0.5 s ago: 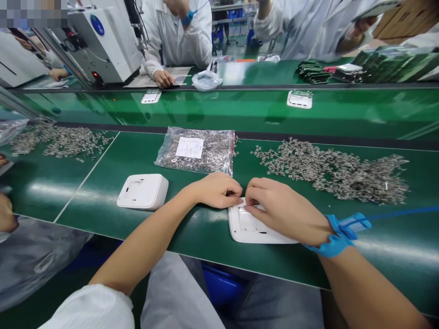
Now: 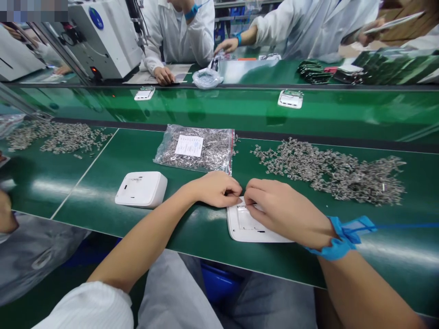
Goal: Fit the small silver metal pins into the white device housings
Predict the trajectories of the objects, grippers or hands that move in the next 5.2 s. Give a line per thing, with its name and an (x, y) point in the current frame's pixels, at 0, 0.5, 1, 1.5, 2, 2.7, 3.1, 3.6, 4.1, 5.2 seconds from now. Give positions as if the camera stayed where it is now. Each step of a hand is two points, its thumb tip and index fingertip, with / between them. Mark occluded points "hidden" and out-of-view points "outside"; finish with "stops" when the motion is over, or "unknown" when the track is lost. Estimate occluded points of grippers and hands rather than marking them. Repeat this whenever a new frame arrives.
white device housing: (258, 222) (258, 224) (258, 221) (261, 220) (260, 220) (262, 220) (261, 220) (262, 216) (270, 216) (134, 196)
left hand: (237, 199)/(224, 198) (237, 199)/(225, 199) (241, 206)/(226, 199) (245, 207)/(228, 202) (246, 208)/(229, 202) (249, 211)/(231, 205) (250, 211)/(232, 205) (253, 210)/(239, 204) (247, 202)/(235, 201) (120, 196)/(109, 207)
right hand: (250, 202)/(253, 208) (245, 205)/(249, 206) (258, 214)/(257, 213) (256, 212)/(255, 216) (258, 208)/(258, 206) (261, 210)/(258, 209) (260, 213)/(253, 216) (265, 212)/(255, 205) (343, 177)/(369, 168) (286, 176)/(282, 172)

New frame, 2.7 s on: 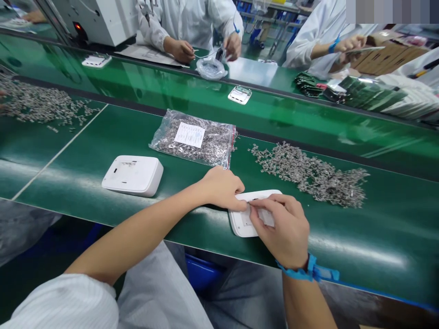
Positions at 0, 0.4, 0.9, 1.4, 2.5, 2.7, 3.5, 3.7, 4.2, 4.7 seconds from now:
white device housing: (257, 213) (256, 213) (256, 209) (262, 209) (125, 179) (96, 162) (98, 151) stops
left hand: (245, 204)/(228, 198) (245, 205)/(228, 198) (248, 203)/(234, 198) (244, 195)/(231, 194) (107, 179)/(93, 191) (110, 149)/(98, 160) (261, 176)/(257, 176) (259, 175)/(259, 175) (266, 198)/(265, 191) (249, 170)/(248, 165)
right hand: (257, 204)/(254, 202) (256, 206)/(249, 209) (261, 205)/(253, 198) (329, 179)/(351, 173) (278, 174)/(275, 170) (274, 171)/(269, 170) (274, 175)/(269, 172) (273, 177)/(266, 177) (285, 176)/(272, 164) (303, 173)/(292, 170)

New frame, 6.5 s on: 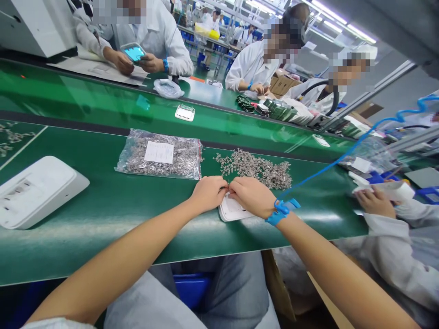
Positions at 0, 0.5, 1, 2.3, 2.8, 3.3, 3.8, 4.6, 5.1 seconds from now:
white device housing: (235, 207) (235, 204) (234, 204) (243, 206) (152, 219) (114, 204) stops
white device housing: hidden hidden hidden hidden hidden (359, 206) (359, 206) (269, 214) (255, 216)
left hand: (225, 189)/(227, 193) (228, 194)/(227, 194) (228, 195)/(228, 194) (228, 195)/(226, 194) (127, 215)/(123, 218) (222, 174)/(225, 172) (236, 179)/(239, 177) (244, 193)/(242, 183) (243, 200)/(237, 199)
right hand: (230, 193)/(232, 192) (239, 195)/(239, 196) (239, 194)/(237, 197) (260, 192)/(263, 192) (238, 172)/(237, 173) (229, 178)/(228, 180) (262, 173)/(256, 170) (263, 189)/(258, 191) (250, 202)/(251, 206)

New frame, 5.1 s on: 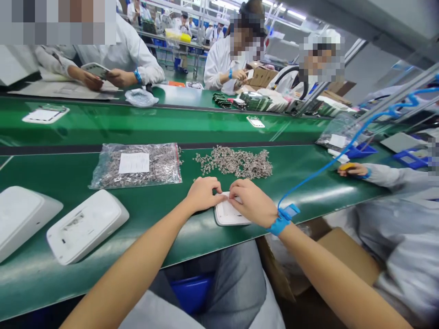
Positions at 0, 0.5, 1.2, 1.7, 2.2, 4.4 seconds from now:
white device housing: (232, 210) (232, 211) (232, 209) (233, 209) (234, 208) (68, 253)
left hand: (225, 196)/(218, 197) (224, 195)/(218, 198) (224, 201)/(219, 197) (225, 201)/(219, 197) (227, 200)/(220, 199) (60, 240)/(22, 234)
right hand: (231, 197)/(232, 201) (230, 199)/(231, 201) (235, 208)/(230, 208) (236, 207)/(229, 206) (235, 208)/(227, 207) (255, 182)/(254, 181)

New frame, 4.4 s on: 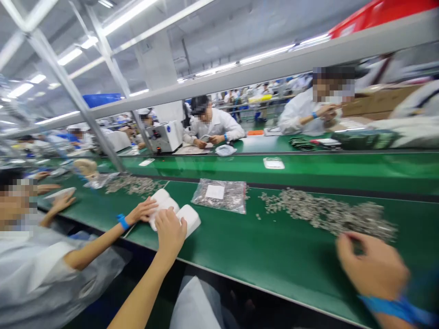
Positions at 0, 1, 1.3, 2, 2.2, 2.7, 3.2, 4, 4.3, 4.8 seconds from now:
left hand: (181, 217)/(174, 208) (254, 198)/(256, 195) (259, 208)/(264, 206) (271, 217)/(270, 207) (271, 218)/(269, 207) (268, 211)/(272, 201) (266, 207)/(270, 204) (264, 207)/(272, 203) (268, 208)/(269, 211) (264, 205)/(264, 212)
right hand: (340, 234)/(340, 233) (276, 199)/(272, 201) (279, 203)/(277, 207) (280, 211)/(276, 210) (280, 211)/(277, 213) (278, 206)/(276, 203) (271, 207)/(270, 205) (277, 205)/(273, 204) (273, 203)/(273, 203) (270, 206)/(271, 205)

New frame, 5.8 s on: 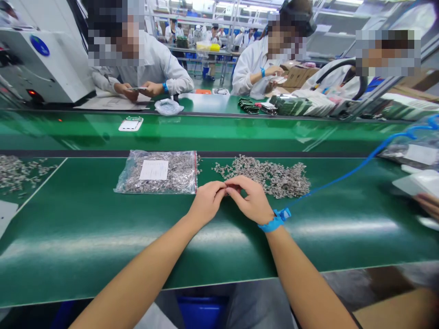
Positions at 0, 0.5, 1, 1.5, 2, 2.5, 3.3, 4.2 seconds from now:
small silver metal pin: (226, 188) (230, 187) (230, 185) (232, 185) (230, 187) (232, 194) (232, 198) hidden
left hand: (225, 188)/(228, 190) (224, 186)/(227, 184) (228, 188)/(227, 183) (227, 188)/(226, 180) (229, 188)/(229, 189) (228, 193)/(230, 201) (230, 197)/(230, 206) (212, 177)/(206, 177)
right hand: (229, 187)/(225, 186) (234, 184)/(233, 185) (233, 183)/(230, 184) (234, 182)/(234, 181) (234, 185)/(232, 184) (236, 189)/(236, 192) (231, 195)/(238, 198) (239, 181)/(235, 180)

